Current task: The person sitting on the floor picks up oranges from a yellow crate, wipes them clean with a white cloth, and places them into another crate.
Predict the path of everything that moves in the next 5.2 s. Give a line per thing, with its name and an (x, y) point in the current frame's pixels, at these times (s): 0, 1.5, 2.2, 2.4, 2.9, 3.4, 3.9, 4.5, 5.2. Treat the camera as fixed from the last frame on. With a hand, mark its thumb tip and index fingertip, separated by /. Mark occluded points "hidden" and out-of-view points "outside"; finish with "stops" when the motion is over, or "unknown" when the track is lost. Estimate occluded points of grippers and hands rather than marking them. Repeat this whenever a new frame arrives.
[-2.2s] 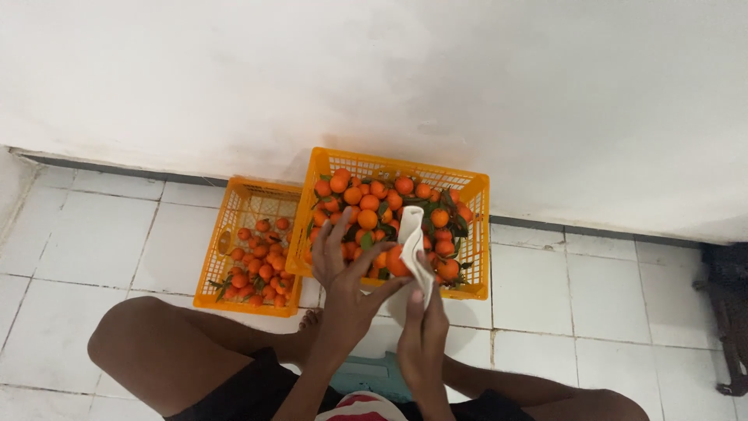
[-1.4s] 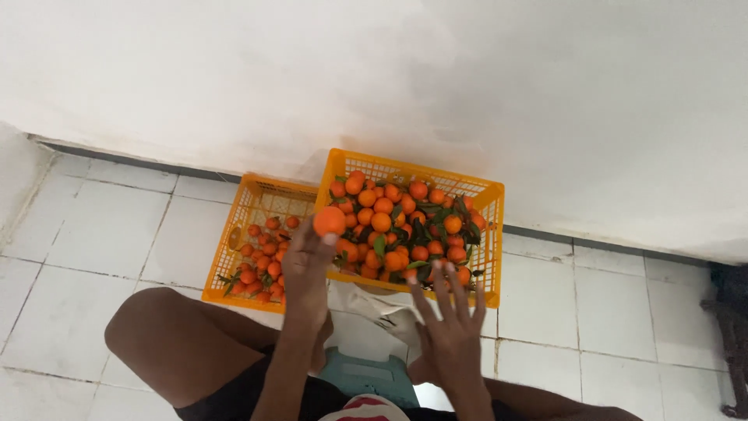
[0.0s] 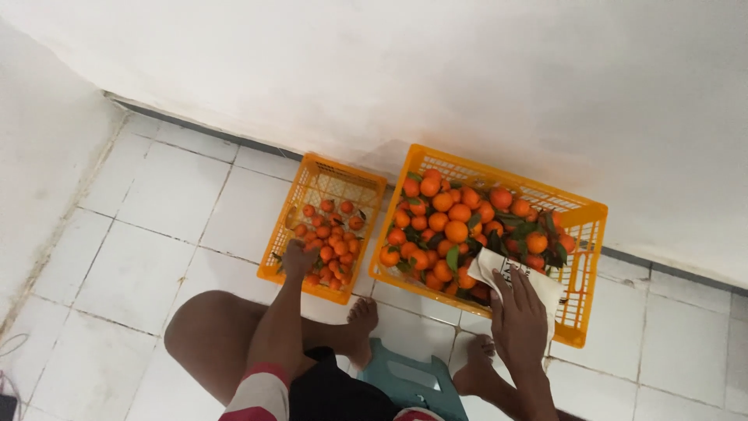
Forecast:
white cloth with black lettering: (517, 284) (514, 291) (547, 279) (542, 282) (537, 280) (531, 278) stops
orange with a leaf: hidden hidden hidden hidden hidden hidden hidden (527, 214) (458, 220)
left hand: (318, 249)/(302, 246) (308, 191)/(296, 178) (469, 224)/(466, 210) (463, 223)/(456, 207) (446, 214)/(445, 206) (452, 218)/(447, 210) (472, 234)/(460, 206) (497, 223)/(493, 191) (444, 229)/(425, 199)
right hand: (493, 297)/(496, 272) (502, 305)/(498, 285) (584, 283)/(570, 273) (577, 286)/(559, 273) (569, 283)/(549, 272) (563, 280)/(546, 269) stops

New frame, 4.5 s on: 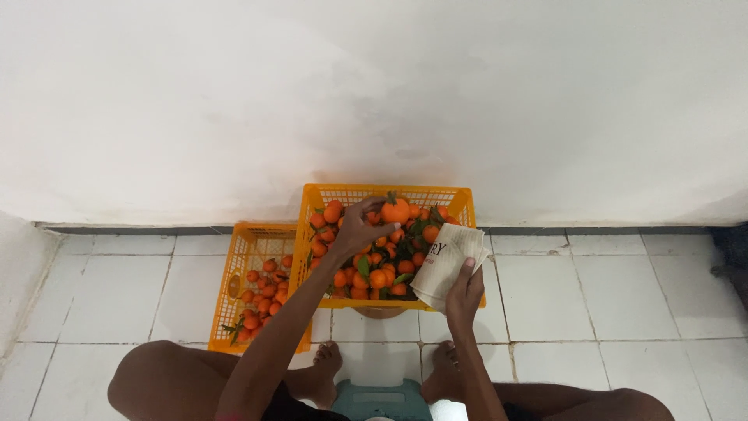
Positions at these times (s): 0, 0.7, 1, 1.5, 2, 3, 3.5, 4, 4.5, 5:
white cloth with black lettering: (449, 265) (447, 263) (444, 265) (443, 265) (443, 265) (443, 265) (438, 260) (413, 258) (416, 259) (410, 267)
orange with a leaf: (395, 210) (333, 230) (326, 247) (326, 255) stops
orange: hidden hidden hidden hidden hidden hidden (401, 235) (404, 273) (409, 283) (393, 276)
left hand: (399, 225)/(392, 198) (349, 241)/(329, 219) (343, 255)/(329, 228) (315, 254)/(322, 242) (365, 227)/(381, 213) (390, 234)/(394, 218) (405, 249)/(397, 222) (405, 287)/(401, 260) (403, 301)/(406, 267) (403, 300)/(388, 259)
right hand: (473, 262)/(462, 255) (469, 259)/(460, 252) (467, 261)/(460, 254) (464, 260)/(455, 255) (465, 259)/(454, 257) (464, 260)/(454, 258) (454, 268)/(448, 256) (424, 289)/(415, 266) (437, 288)/(423, 282) (427, 291)/(415, 284)

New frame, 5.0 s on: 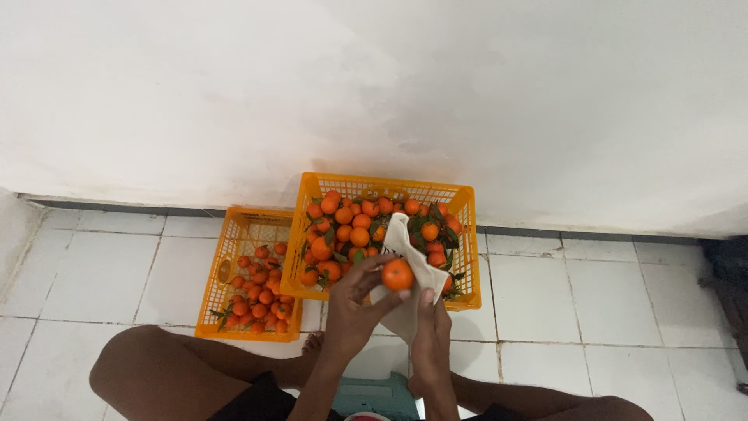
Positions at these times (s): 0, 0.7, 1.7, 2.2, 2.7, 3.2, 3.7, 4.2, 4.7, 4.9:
white cloth with black lettering: (414, 267) (407, 263) (399, 263) (391, 282) (398, 278) stops
orange: (397, 275) (393, 279) (380, 274) (373, 272) (375, 275) stops
left hand: (407, 300)/(393, 257) (404, 297)/(388, 272) (394, 298)/(379, 251) (386, 297)/(365, 251) (386, 301)/(371, 256) (384, 301)/(369, 257) stops
right hand: (431, 291)/(417, 284) (420, 288)/(404, 280) (406, 305)/(398, 273) (413, 323)/(403, 280) (412, 335)/(392, 285) (410, 336)/(391, 287) (421, 348)/(394, 281) (410, 339)/(385, 293) stops

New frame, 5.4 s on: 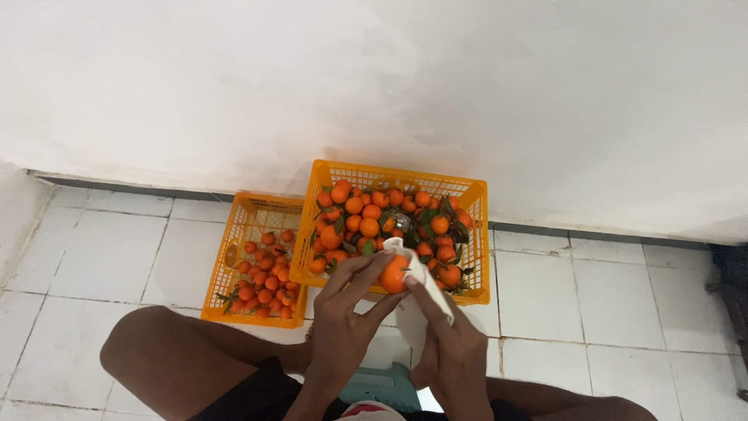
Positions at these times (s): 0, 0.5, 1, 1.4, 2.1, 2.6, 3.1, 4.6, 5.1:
white cloth with black lettering: (421, 277) (419, 276) (426, 275) (425, 273) (424, 276) (425, 270) (428, 277) (415, 307) (423, 272)
orange: (394, 274) (395, 274) (399, 274) (399, 277) (396, 277) (402, 282) (402, 281) (412, 288) (410, 296)
left hand: (404, 299)/(392, 253) (405, 301)/(393, 254) (408, 302)/(395, 253) (411, 305)/(400, 258) (406, 304)/(397, 258) (410, 310)/(401, 258) (406, 310)/(397, 263) (417, 316)/(413, 262) (404, 324)/(407, 273)
right hand: (432, 330)/(410, 280) (427, 338)/(408, 289) (436, 339)/(425, 282) (431, 340)/(415, 285) (432, 347)/(415, 288) (423, 337)/(423, 275) (441, 334)/(420, 282) (442, 326)/(433, 282) (447, 332)/(424, 281)

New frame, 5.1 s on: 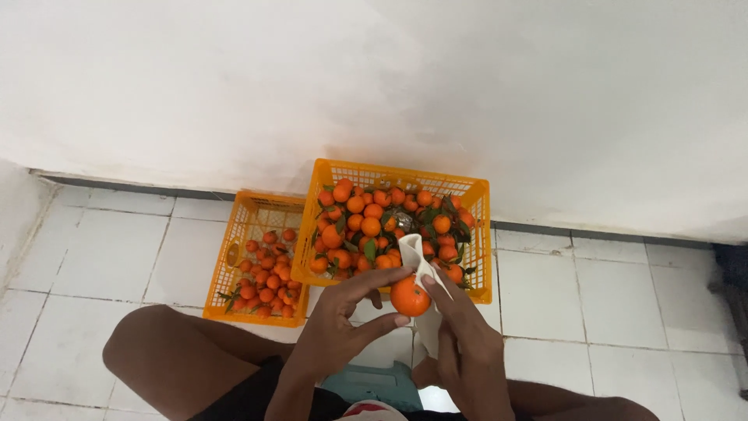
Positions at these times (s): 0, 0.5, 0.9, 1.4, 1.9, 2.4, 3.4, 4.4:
white cloth with black lettering: (423, 272) (419, 271) (424, 292) (418, 267) (415, 266) (412, 262) (415, 258) (422, 294)
orange: (410, 296) (409, 299) (407, 288) (403, 272) (396, 269) (399, 271) (412, 289) (417, 273)
left hand: (405, 324)/(408, 273) (403, 328)/(393, 251) (407, 318)/(389, 239) (405, 302)/(380, 234) (403, 298)/(372, 229) (409, 301)/(376, 238) (413, 323)/(407, 269) (422, 301)/(410, 256)
right hand: (447, 332)/(425, 281) (445, 332)/(420, 286) (447, 336)/(427, 287) (434, 332)/(419, 282) (422, 333)/(406, 287) (426, 330)/(409, 278) (434, 326)/(432, 277) (442, 312)/(443, 269)

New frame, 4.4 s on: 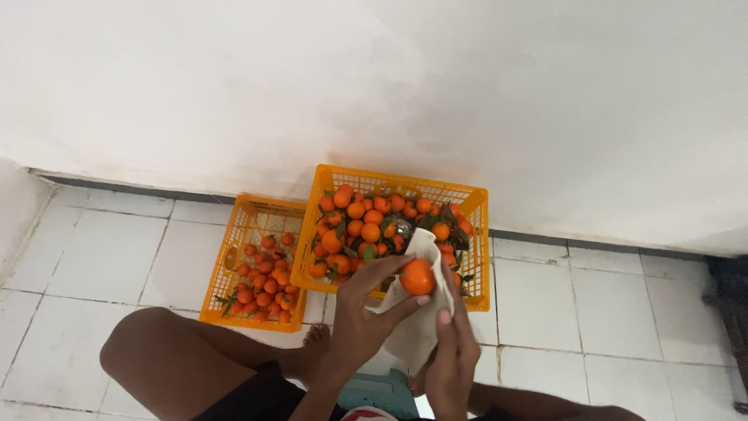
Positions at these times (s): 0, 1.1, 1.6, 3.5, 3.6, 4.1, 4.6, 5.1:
white cloth with black lettering: (423, 298) (441, 272) (440, 280) (432, 273) (440, 276) (444, 291) (430, 305) (438, 282)
orange: (418, 277) (436, 301) (432, 301) (434, 296) (439, 303) (440, 292) (442, 294) (443, 299)
left hand: (424, 304)/(412, 260) (437, 328)/(433, 283) (437, 327)/(434, 282) (426, 326)/(423, 285) (430, 328)/(427, 287) (444, 320)/(438, 287) stops
right hand: (444, 316)/(444, 273) (473, 299)/(441, 288) (464, 305)/(446, 283) outside/(450, 379) (474, 413)/(452, 372) (482, 289)/(447, 269) (467, 299)/(435, 283) (473, 307)/(443, 281)

